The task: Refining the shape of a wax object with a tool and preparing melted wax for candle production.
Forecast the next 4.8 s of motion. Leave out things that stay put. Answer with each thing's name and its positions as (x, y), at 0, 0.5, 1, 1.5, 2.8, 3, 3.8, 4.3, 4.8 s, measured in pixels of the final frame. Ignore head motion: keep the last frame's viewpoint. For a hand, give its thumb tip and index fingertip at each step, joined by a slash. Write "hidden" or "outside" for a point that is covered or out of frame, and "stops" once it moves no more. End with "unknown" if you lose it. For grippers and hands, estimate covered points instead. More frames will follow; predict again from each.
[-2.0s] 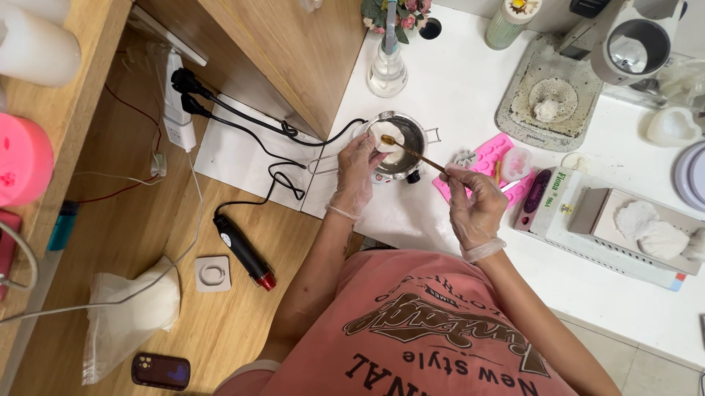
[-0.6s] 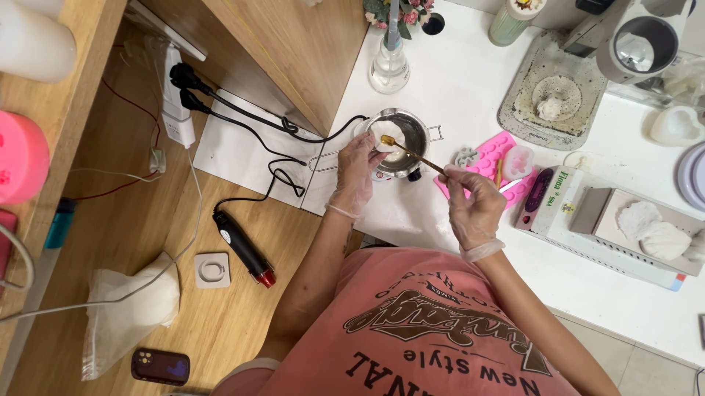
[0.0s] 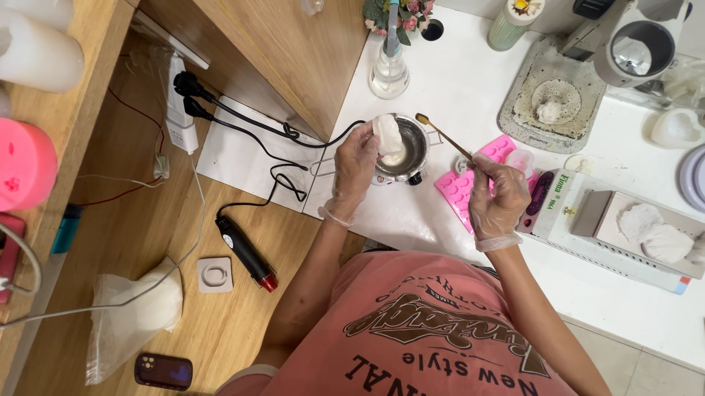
long gold spoon: (449, 140) (434, 147) (429, 153) (428, 151) (430, 155) (430, 156) (410, 151) stops
white silicone petal mold half (wax-coated): (387, 136) (385, 132) (388, 128) (391, 127) (394, 123) (393, 123) (390, 149) (418, 152) (419, 154)
white silicone petal mold half: (665, 243) (665, 243) (665, 243) (665, 243) (665, 243) (665, 243) (665, 243) (653, 244) (643, 245)
left hand: (377, 138)/(380, 127) (373, 134)/(377, 123) (365, 129)/(375, 114) (369, 127)/(380, 113) (365, 127)/(380, 109) (364, 125)/(381, 109) (367, 150)/(385, 135) (396, 140)/(418, 134) (395, 141)/(419, 137)
right hand: (477, 166)/(479, 161) (459, 159)/(453, 157) (445, 160)/(443, 156) (446, 158)/(443, 155) (441, 167)/(442, 155) (440, 169)/(442, 156) (567, 170)/(587, 149) (594, 256)/(626, 220) (617, 259)/(631, 238)

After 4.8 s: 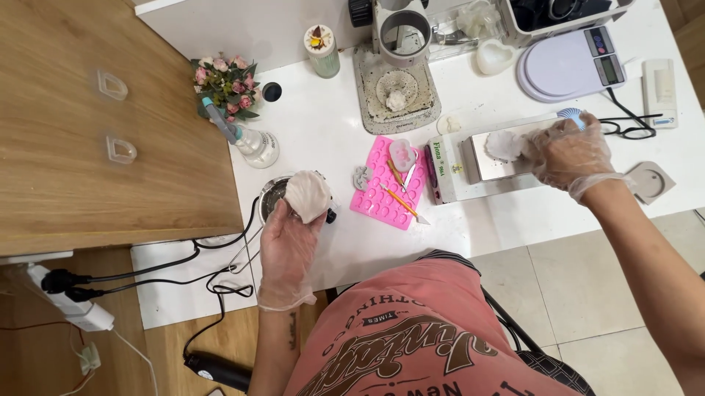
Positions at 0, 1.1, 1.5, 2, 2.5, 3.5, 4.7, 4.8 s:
white silicone petal mold half (wax-coated): (307, 195) (337, 166) (331, 171) (330, 170) (317, 167) (409, 166) (468, 168) (476, 171)
white silicone petal mold half: (536, 147) (308, 175) (304, 179) (305, 179) (292, 175) (408, 163) (474, 164) (481, 166)
thin white wax petal: (503, 145) (503, 145) (503, 145) (503, 145) (503, 145) (503, 145) (545, 91) (552, 81)
left hand: (277, 199)/(301, 180) (305, 178)/(322, 156) (328, 177)/(326, 159) (328, 171)/(330, 161) (310, 167)/(316, 152) (401, 173)/(397, 149) (465, 167)/(460, 153) (472, 172)/(467, 158)
right hand: (540, 162)/(539, 138) (348, 149)/(349, 142) (342, 150)/(351, 148) (340, 200)/(304, 163) (327, 198)/(288, 152) (472, 151)/(462, 143) (554, 83)/(549, 70) (555, 74)/(556, 65)

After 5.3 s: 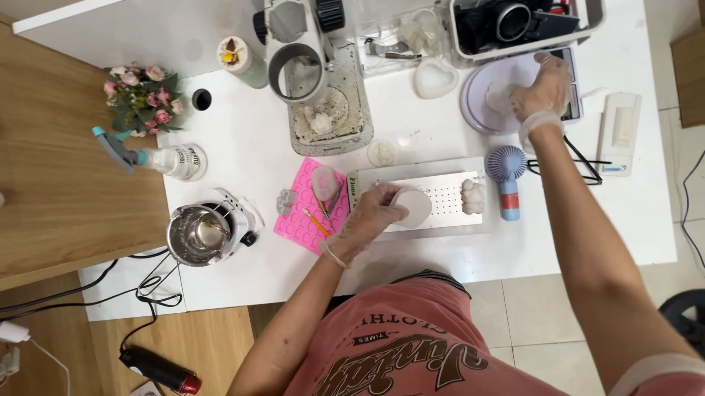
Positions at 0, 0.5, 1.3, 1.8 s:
white silicone petal mold half (wax-coated): (410, 209) (411, 193) (412, 183) (412, 183)
white silicone petal mold half: (411, 207) (412, 191) (412, 181) (412, 181)
thin white wax petal: (502, 96) (498, 76) stops
left hand: (405, 209)/(407, 192) (405, 195)/(405, 174) (400, 223)/(404, 185) (394, 221)/(402, 186)
right hand: (516, 97)/(537, 64) (492, 173)/(517, 146) (418, 230)/(410, 185) (424, 227)/(410, 188)

